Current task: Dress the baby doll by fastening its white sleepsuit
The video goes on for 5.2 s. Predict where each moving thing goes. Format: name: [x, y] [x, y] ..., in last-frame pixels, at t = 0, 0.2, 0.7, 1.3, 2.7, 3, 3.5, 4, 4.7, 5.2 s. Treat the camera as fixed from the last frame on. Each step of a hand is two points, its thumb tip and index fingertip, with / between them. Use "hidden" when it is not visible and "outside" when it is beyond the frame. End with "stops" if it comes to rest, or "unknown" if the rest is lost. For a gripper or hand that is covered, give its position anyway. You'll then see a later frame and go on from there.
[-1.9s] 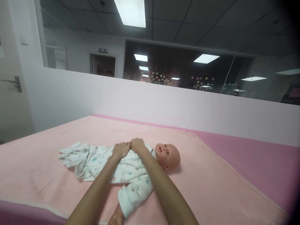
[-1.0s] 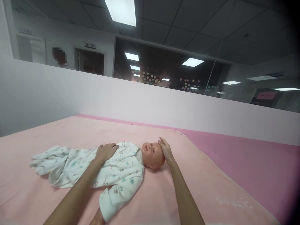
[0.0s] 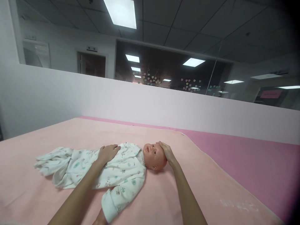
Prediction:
left hand: [120, 146]/[120, 148] [120, 146]/[120, 148] [119, 146]/[119, 148] [119, 147]/[120, 148] [122, 145]/[122, 140] [133, 156]/[133, 153] [127, 144]/[130, 145] [128, 145]/[130, 146] [125, 150]/[127, 147] [126, 153]/[128, 151]
right hand: [159, 142]/[156, 143] [159, 142]/[155, 143] [160, 142]/[156, 143] [159, 143]/[155, 144] [158, 143]/[156, 143] [161, 141]/[160, 139] [141, 149]/[138, 150] [137, 149]/[136, 151] [149, 147]/[146, 152] [149, 149]/[146, 154]

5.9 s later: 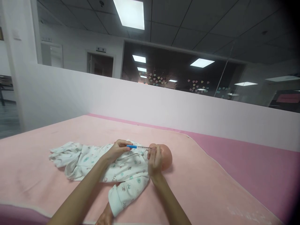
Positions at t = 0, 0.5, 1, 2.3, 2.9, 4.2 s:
thermometer with blue end: [140, 148] [170, 179] hidden [169, 193] stops
left hand: [131, 148]/[133, 146] [139, 149]/[142, 151] [141, 153]/[142, 155] [139, 151]/[142, 151] [138, 153]/[142, 151] [139, 152]/[141, 153]
right hand: [154, 148]/[150, 152] [183, 191]/[180, 190] unknown

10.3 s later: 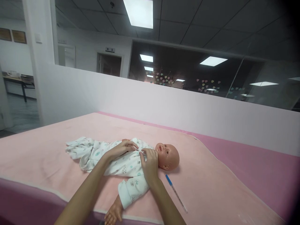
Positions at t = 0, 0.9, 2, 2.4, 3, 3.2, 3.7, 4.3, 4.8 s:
left hand: [135, 149]/[138, 149] [124, 152]/[130, 144] [124, 159]/[133, 146] [125, 155]/[132, 141] [125, 155]/[133, 141] [125, 155]/[133, 142] [126, 151]/[133, 142] stops
right hand: [142, 153]/[142, 153] [128, 159]/[126, 150] [129, 154]/[128, 153] [130, 153]/[129, 152] [131, 152]/[130, 151] [132, 152]/[130, 153] [128, 155]/[128, 151] stops

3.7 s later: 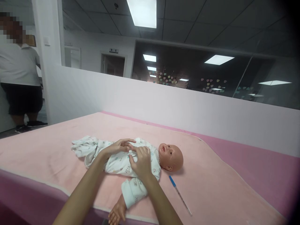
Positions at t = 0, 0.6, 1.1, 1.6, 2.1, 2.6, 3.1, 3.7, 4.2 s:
thermometer with blue end: [180, 194] [180, 194] [180, 194] [180, 194] [180, 194] [180, 194] [186, 187] [162, 126] [159, 126]
left hand: [129, 150]/[136, 142] [130, 150]/[136, 144] [130, 151]/[136, 144] [131, 143]/[132, 141] [125, 138]/[125, 142] [127, 135]/[127, 136] [137, 144]/[137, 146] stops
right hand: [131, 155]/[132, 150] [131, 154]/[132, 152] [133, 153]/[133, 152] [139, 151]/[137, 151] [144, 149]/[141, 148] [184, 192]/[185, 192] [203, 184]/[202, 186] [164, 121]/[163, 126] [170, 123]/[167, 124]

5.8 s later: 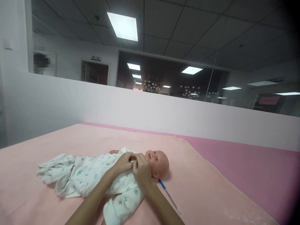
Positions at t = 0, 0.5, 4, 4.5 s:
left hand: [135, 162]/[137, 164] [136, 162]/[139, 162] [161, 143]/[166, 118] [136, 154]/[137, 159]

